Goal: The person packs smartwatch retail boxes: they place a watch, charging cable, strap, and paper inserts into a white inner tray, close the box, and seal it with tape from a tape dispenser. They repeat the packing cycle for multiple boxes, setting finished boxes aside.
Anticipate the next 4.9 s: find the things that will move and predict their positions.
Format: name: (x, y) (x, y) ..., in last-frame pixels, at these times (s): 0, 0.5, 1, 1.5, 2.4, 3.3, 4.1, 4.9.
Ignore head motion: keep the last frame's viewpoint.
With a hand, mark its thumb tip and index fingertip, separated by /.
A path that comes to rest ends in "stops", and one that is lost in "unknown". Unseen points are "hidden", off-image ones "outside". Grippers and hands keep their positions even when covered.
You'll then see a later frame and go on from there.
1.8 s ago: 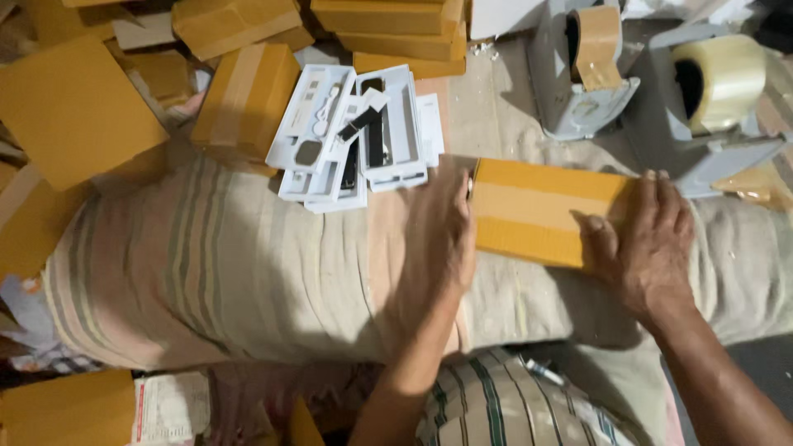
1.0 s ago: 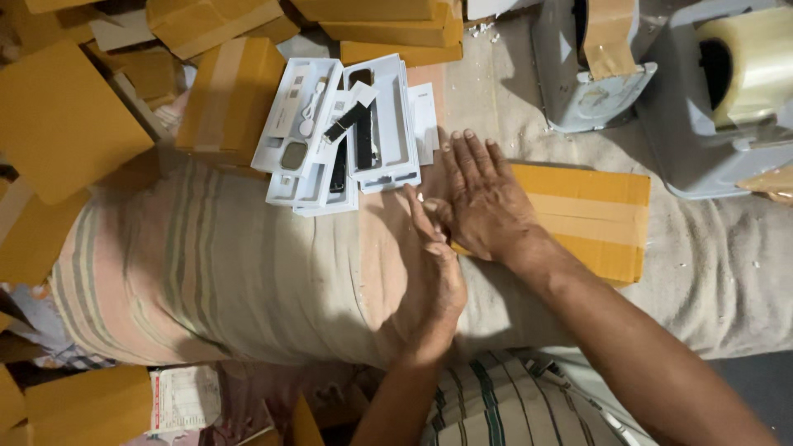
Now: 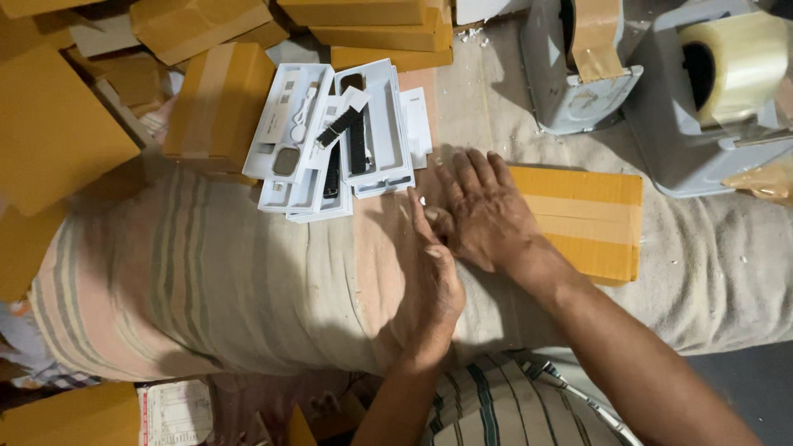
taped brown cardboard box: (545, 221) (558, 221) (583, 206) (563, 257) (527, 224) (529, 223) (442, 217) (176, 69)
left hand: (430, 251)/(412, 194) (453, 187)/(443, 156) (485, 177)/(483, 132) (398, 237)/(502, 207) (387, 248)/(394, 184) (419, 247)/(405, 185) (343, 252)/(304, 208) (79, 56)/(62, 91)
right hand: (432, 210)/(445, 160) (582, 194)/(616, 153) (729, 181)/(678, 178) (746, 253)/(652, 247) (417, 217)/(433, 163) (484, 204)/(497, 153) (561, 277)/(612, 200) (520, 285)/(538, 223)

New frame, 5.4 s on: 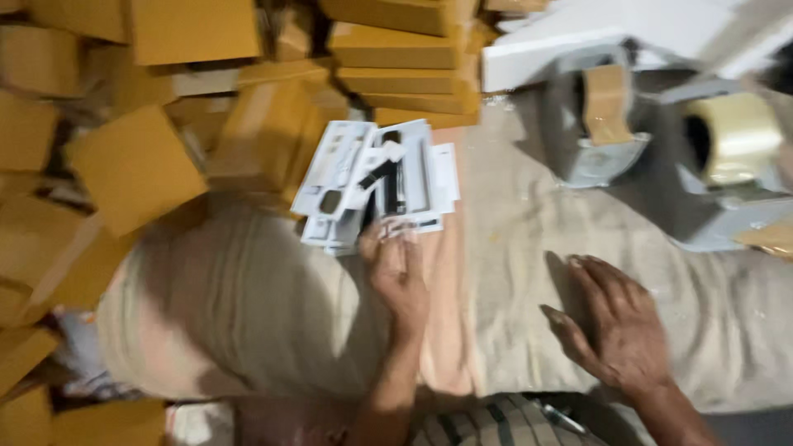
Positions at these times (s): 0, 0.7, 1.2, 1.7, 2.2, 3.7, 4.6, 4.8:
white watch box tray: (404, 170) (404, 170) (404, 170) (404, 170) (404, 170) (456, 204) (528, 227) (532, 226)
silver smartwatch body: (390, 136) (390, 136) (390, 136) (390, 136) (390, 136) (437, 168) (506, 188) (506, 188)
white charging cable: hidden hidden hidden hidden hidden (453, 219) (526, 238) (526, 238)
long black ribbed strap: (392, 190) (392, 190) (392, 190) (392, 190) (392, 190) (439, 213) (516, 236) (515, 226)
left hand: (411, 240)/(408, 229) (486, 292)/(481, 288) (156, 229)/(142, 234) (256, 268)/(265, 282) (268, 257)/(270, 265) (458, 264)/(467, 250) (515, 254)/(502, 253) (531, 246)/(508, 247)
right hand: (557, 319)/(577, 264) (564, 304)/(555, 263) (550, 303)/(548, 266) (561, 306)/(558, 267) (556, 303)/(549, 268) (557, 304)/(553, 273) (579, 306)/(579, 273) (578, 306)/(578, 273)

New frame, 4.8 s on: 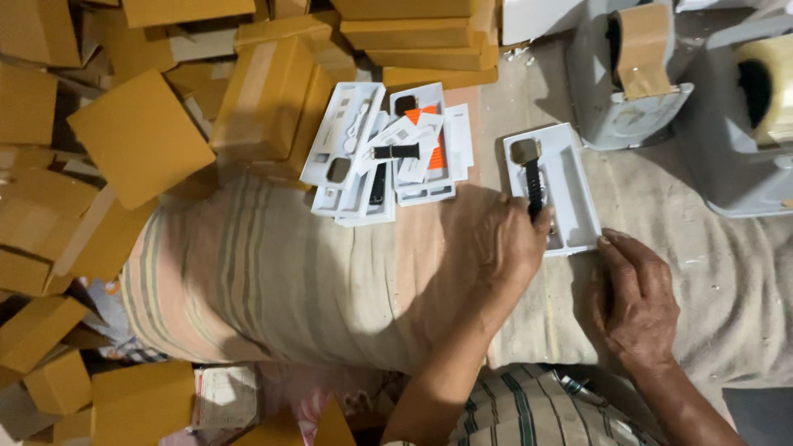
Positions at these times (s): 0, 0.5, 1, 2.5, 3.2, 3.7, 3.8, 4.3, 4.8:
white charging cable: (550, 219) (550, 219) (550, 219) (550, 219) (547, 204) (545, 195) (541, 198) (532, 205) (528, 202)
long black ribbed strap: (534, 192) (545, 205) (621, 201) (643, 195) (649, 196) (672, 202) (660, 195) (651, 208) (651, 208)
black strap with buckle: (396, 151) (396, 151) (396, 151) hidden hidden (639, 176) (632, 175) (643, 180) (643, 180)
white paper insert with QR codes: (388, 140) (388, 140) (388, 140) (489, 188) (476, 216) (476, 216) (476, 216) (477, 206) (472, 209)
left hand: (551, 212)/(526, 215) (541, 208)/(544, 217) (517, 169)/(515, 159) (485, 213)/(474, 200) (616, 189)/(580, 156) (576, 256)/(580, 231) (564, 263)/(572, 241) (494, 240)/(469, 212) (481, 239)/(451, 211)
right hand: (600, 277)/(602, 241) (604, 277)/(612, 242) (611, 279)/(635, 246) (601, 272)/(613, 230) (643, 245)/(656, 230) (612, 237)/(609, 205) (610, 226)/(606, 199) (570, 262)/(583, 214) (566, 259)/(563, 240)

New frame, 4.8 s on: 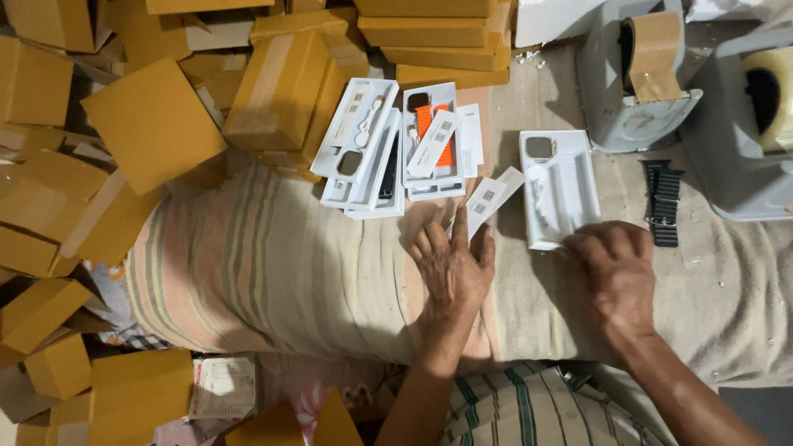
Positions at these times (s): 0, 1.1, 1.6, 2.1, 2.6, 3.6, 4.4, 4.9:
white watch box tray: (560, 190) (613, 201) (617, 201) (539, 245) (520, 272) (562, 218) stops
silver smartwatch body: (539, 147) (542, 173) (542, 173) (542, 173) (542, 173) (639, 192) (631, 231) (615, 224)
white charging cable: (539, 198) hidden hidden (611, 190) stops
white paper insert with QR codes: (481, 206) (449, 229) (478, 163) (508, 135) stops
white paper insert with text: (501, 192) (501, 192) (501, 192) (501, 192) (501, 192) (501, 192) (470, 211) (464, 211)
left hand: (488, 236)/(459, 207) (442, 238)/(423, 225) (473, 175)/(466, 173) (522, 250)/(502, 213) (498, 261)/(496, 252) (540, 201)/(526, 209) (496, 218)/(492, 210) (534, 227)/(558, 215)
right hand: (572, 257)/(569, 239) (652, 257)/(642, 233) (651, 264)/(643, 241) (571, 313)/(581, 284) (592, 321)/(596, 300) (688, 177)/(638, 169) (751, 231)/(622, 206) (731, 242)/(610, 196)

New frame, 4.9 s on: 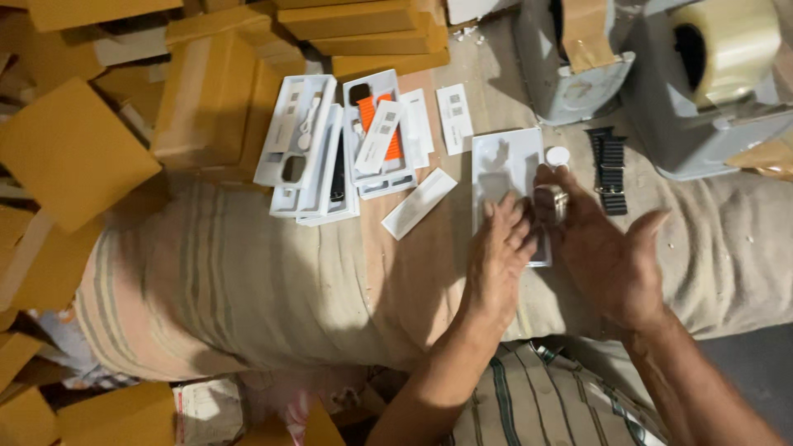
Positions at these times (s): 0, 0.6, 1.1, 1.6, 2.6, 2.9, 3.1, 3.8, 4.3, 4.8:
silver smartwatch body: (554, 204) (515, 198) (511, 215) (506, 203) (523, 202) (527, 206) (523, 210) (516, 217) (516, 205) (503, 212)
left hand: (486, 211)/(511, 194) (463, 165)/(551, 171) (470, 168)/(529, 191) (451, 161)/(531, 150) (449, 155)/(559, 104) (453, 159)/(564, 108) (455, 161)/(562, 111) (469, 175)/(536, 172) (447, 161)/(535, 140) (435, 171)/(515, 144)
right hand: (664, 210)/(554, 171) (662, 218)/(610, 202) (655, 218)/(607, 205) (645, 221)/(602, 208) (567, 242)/(598, 213) (525, 242)/(551, 188) (527, 242)/(547, 196) (586, 246)/(589, 223) (597, 251)/(597, 234) (584, 255)/(582, 237)

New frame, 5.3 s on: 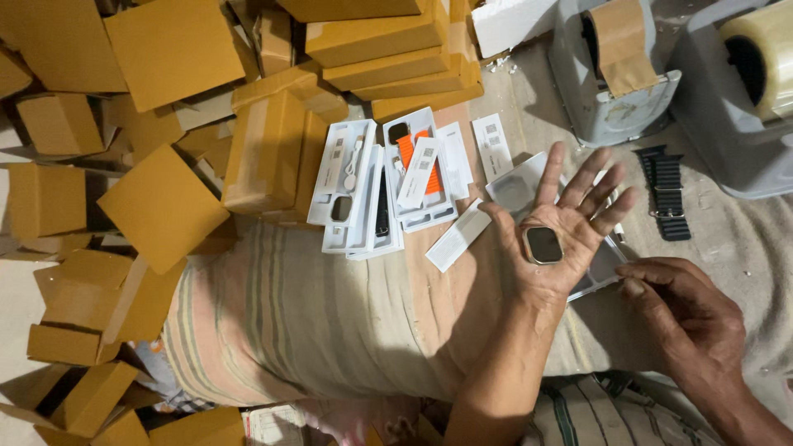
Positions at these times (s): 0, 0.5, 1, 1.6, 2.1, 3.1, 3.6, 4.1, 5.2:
silver smartwatch body: (543, 244) (542, 254) (570, 261) (578, 247) (578, 247) (498, 224) (507, 192) (516, 190) (528, 189)
left hand: (477, 207)/(565, 154) (472, 211)/(559, 139) (489, 217)/(585, 145) (570, 263)/(562, 215) (574, 266)/(577, 231) (524, 244)/(488, 218) (531, 205)/(492, 183) (529, 214)/(498, 187) (551, 232)/(532, 194)
right hand: (636, 290)/(625, 271) (615, 291)/(617, 257) (569, 294)/(589, 252) (591, 266)/(597, 239) (614, 256)/(600, 242) (571, 305)/(572, 269) (573, 321)/(560, 293) (562, 320)/(559, 296) (539, 318)/(532, 297)

